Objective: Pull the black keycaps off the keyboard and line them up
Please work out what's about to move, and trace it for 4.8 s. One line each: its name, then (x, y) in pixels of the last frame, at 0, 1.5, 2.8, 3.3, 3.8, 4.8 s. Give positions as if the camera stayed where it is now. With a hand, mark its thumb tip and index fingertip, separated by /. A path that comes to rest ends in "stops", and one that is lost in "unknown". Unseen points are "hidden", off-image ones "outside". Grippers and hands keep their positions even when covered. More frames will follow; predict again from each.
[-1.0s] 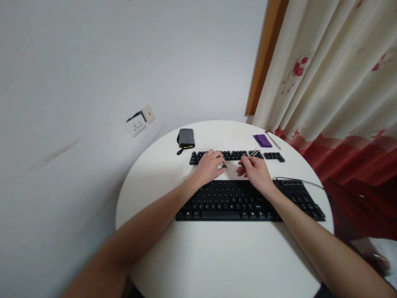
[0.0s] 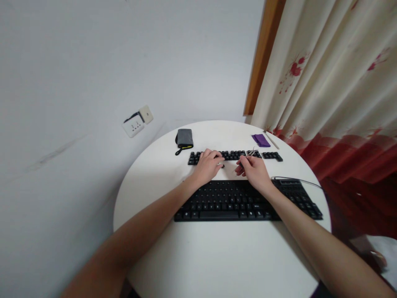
wire keycap puller with black handle: (244, 158) (245, 159) (244, 159) (244, 159) (244, 160) (235, 175)
left hand: (222, 165)/(225, 163) (225, 165)/(223, 166) (224, 165)/(221, 164) (223, 164)/(224, 155) (222, 164)/(224, 155) (221, 159)/(224, 158)
right hand: (239, 155)/(237, 165) (238, 156)/(236, 166) (236, 157)/(236, 166) (237, 157)/(235, 166) (236, 157)/(235, 166) (227, 173)/(228, 182)

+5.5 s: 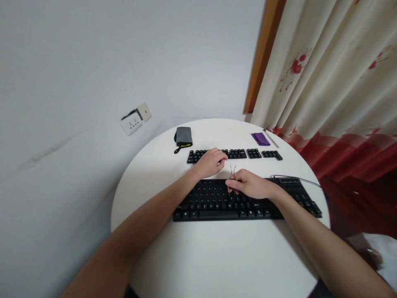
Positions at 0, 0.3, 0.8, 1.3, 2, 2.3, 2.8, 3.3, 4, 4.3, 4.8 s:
wire keycap puller with black handle: (232, 180) (236, 168) (243, 158) (245, 157) (250, 154) stops
black keycap: (231, 198) (228, 182) (230, 165) (231, 165) (226, 167) (226, 166) (226, 163) (224, 161) (224, 160) (225, 160) (230, 160)
left hand: (223, 161)/(227, 162) (226, 161)/(229, 163) (233, 168)/(234, 162) (232, 168)/(235, 164) (228, 170)/(229, 166) (228, 170)/(228, 163) (225, 164)/(228, 164) (222, 162)/(226, 162) (221, 162)/(227, 160) stops
right hand: (224, 181)/(230, 194) (231, 163)/(233, 176) (237, 156)/(235, 165) (237, 154)/(236, 161) (244, 151)/(240, 157) (242, 152)/(239, 158) stops

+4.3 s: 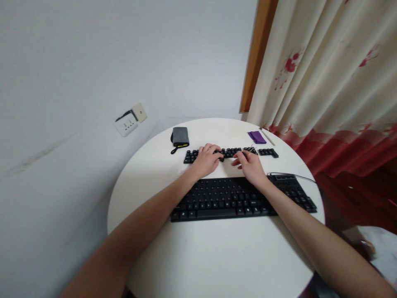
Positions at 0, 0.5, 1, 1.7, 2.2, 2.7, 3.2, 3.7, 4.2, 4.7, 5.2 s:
wire keycap puller with black handle: (246, 155) (245, 155) (247, 153) (242, 156) (235, 156) (225, 158) (228, 158) (228, 157) (228, 157) (239, 149) (260, 148)
left hand: (218, 159)/(223, 159) (217, 159)/(226, 155) (224, 165)/(228, 162) (223, 159)/(228, 157) (213, 148)/(215, 144) (206, 144)/(210, 141) (174, 130)/(172, 122) (170, 155)/(172, 149) (171, 156)/(173, 150) (173, 160)/(177, 155) (176, 160)/(180, 158)
right hand: (237, 152)/(234, 158) (237, 151)/(234, 158) (239, 150)/(236, 157) (234, 158)/(231, 154) (228, 161)/(227, 159) (226, 165)/(225, 165) (226, 164)/(228, 165) (226, 162)/(226, 163) (225, 162)/(225, 163) (231, 153)/(231, 155) (249, 147)/(248, 152)

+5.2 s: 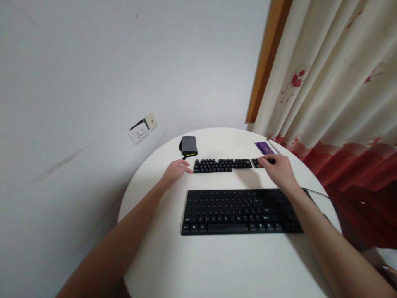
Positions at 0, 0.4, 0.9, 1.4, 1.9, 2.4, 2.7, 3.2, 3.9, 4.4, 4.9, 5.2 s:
wire keycap puller with black handle: (271, 160) (273, 159) (276, 156) (277, 155) (254, 175) (236, 195) (236, 192) (238, 185) (238, 178) (277, 154) stops
black keycap: hidden hidden hidden hidden hidden hidden hidden (234, 198) (243, 172) (249, 155) (238, 171) (235, 170)
left hand: (186, 169)/(190, 166) (196, 175)/(190, 169) (196, 175)/(191, 169) (224, 203)/(227, 182) (222, 237)/(235, 190) (231, 216)/(233, 205) (231, 216)/(236, 207) (232, 203)/(233, 197) (225, 191)/(230, 187) (248, 158)/(250, 155) (239, 174)/(240, 173) (236, 171)/(235, 172)
right hand: (260, 159)/(259, 163) (262, 158)/(261, 162) (266, 154)/(263, 155) (270, 151)/(264, 150) (249, 176)/(247, 179) (235, 204)/(237, 209) (232, 197)/(238, 204) (233, 184)/(237, 192) (230, 177)/(228, 187) (268, 149)/(262, 155) (273, 145)/(267, 153) (271, 146)/(266, 155)

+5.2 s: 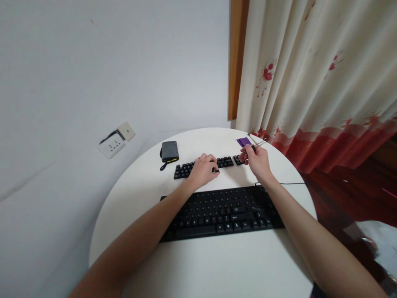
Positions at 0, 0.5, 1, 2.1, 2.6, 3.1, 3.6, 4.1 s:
wire keycap puller with black handle: (254, 148) (252, 149) (251, 150) (220, 199) (221, 196) (220, 186) (236, 157) (233, 160)
black keycap: hidden hidden hidden hidden (220, 211) (220, 204) (227, 165) (224, 169)
left hand: (218, 172)/(217, 172) (217, 171)/(220, 160) (218, 172)/(221, 159) (219, 169)/(224, 170) (221, 171)/(226, 172) (222, 172)/(226, 174) (226, 172)/(227, 161) (224, 173)/(228, 162)
right hand: (245, 143)/(242, 152) (243, 145)/(240, 153) (241, 145)/(239, 154) (219, 210)/(220, 211) (219, 205)/(223, 208) (216, 190)/(225, 196) (231, 159)/(233, 165) (227, 161)/(227, 166)

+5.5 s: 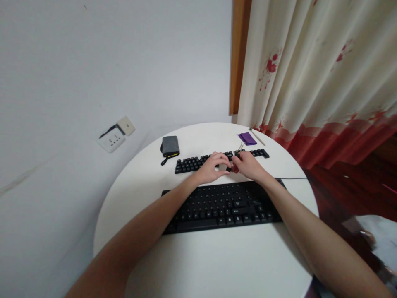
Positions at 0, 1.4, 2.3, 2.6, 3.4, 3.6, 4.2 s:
wire keycap puller with black handle: (236, 156) (243, 149) (242, 150) (242, 150) (241, 150) (241, 149) (233, 163)
black keycap: (229, 170) (221, 165) (220, 165) (220, 164) (220, 164) (220, 163) (219, 161)
left hand: (231, 174)/(231, 169) (223, 167)/(223, 165) (222, 167)/(223, 163) (222, 167)/(222, 163) (221, 166)/(222, 162) (222, 166)/(221, 162) (222, 162)/(221, 158)
right hand: (232, 158)/(233, 167) (237, 150)/(236, 158) (236, 150)/(235, 159) (235, 151)/(236, 158) (235, 151)/(235, 158) (235, 151)/(235, 159) (227, 169)/(232, 176)

